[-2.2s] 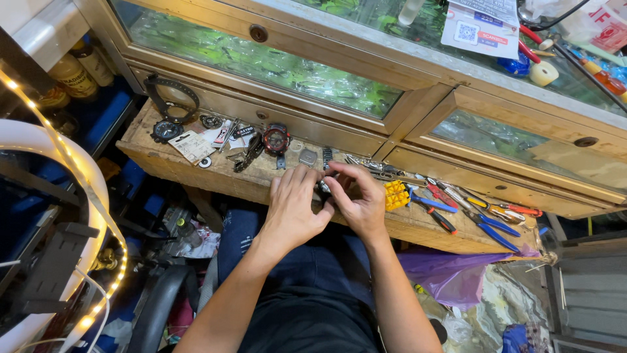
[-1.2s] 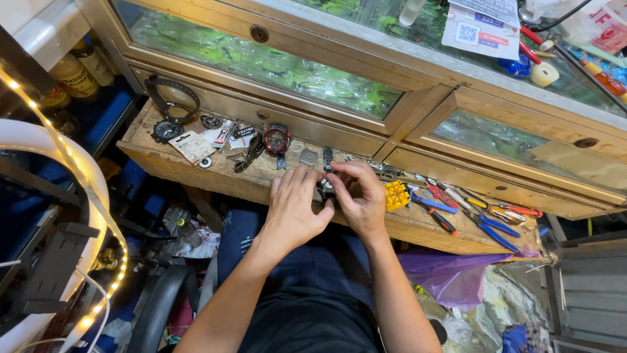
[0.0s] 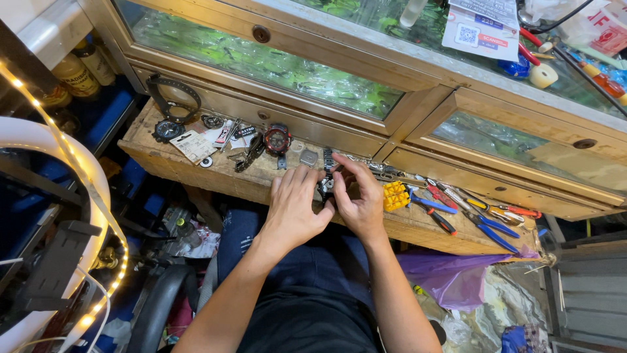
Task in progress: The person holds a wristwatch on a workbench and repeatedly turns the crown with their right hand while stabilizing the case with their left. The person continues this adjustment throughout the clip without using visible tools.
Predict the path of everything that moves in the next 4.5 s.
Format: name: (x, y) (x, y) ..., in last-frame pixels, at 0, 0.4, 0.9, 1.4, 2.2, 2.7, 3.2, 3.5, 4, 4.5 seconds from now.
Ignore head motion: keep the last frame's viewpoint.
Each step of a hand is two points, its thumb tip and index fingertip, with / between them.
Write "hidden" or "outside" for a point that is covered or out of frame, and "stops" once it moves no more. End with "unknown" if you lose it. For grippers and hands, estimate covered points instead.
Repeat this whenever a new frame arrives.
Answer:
right hand: (335, 173)/(335, 154) (332, 173)/(332, 155) (334, 171)/(335, 154) (338, 167)/(338, 151) (340, 166)/(340, 151) stops

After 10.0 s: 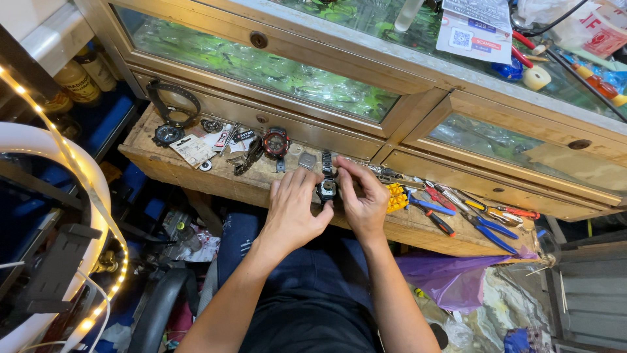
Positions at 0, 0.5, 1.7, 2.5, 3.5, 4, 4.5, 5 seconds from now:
right hand: (338, 170)/(337, 160) (337, 167)/(339, 158) (342, 165)/(338, 156) (340, 171)/(340, 153) (343, 182)/(340, 161) (349, 177)/(343, 163) (336, 189)/(326, 180) (340, 192)/(330, 186)

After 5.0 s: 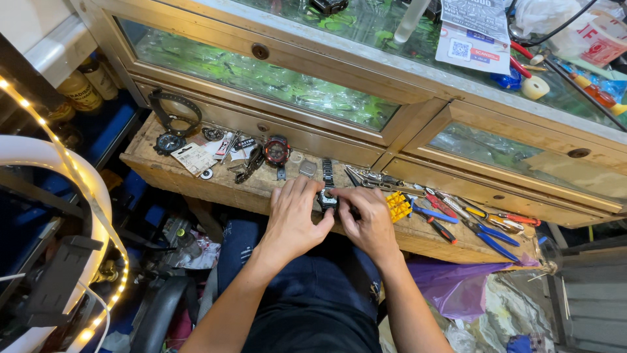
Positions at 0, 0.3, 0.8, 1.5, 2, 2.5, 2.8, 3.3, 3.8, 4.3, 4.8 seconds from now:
right hand: (340, 199)/(330, 193) (344, 198)/(331, 194) (344, 198)/(333, 194) (347, 200)/(335, 196) (347, 201)/(335, 199) (345, 201)/(333, 202) (353, 207)/(334, 198) (346, 206)/(339, 200) (339, 194)/(341, 201) (340, 194)/(337, 191) (340, 190)/(340, 182)

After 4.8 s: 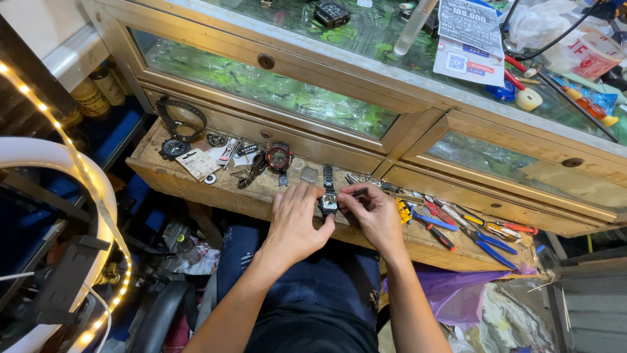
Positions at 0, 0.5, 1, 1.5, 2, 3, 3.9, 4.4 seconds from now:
right hand: (341, 196)/(342, 188) (338, 200)/(339, 194) (339, 196)/(334, 178) (355, 194)/(345, 170) (345, 195)/(343, 179) (350, 197)/(347, 180) stops

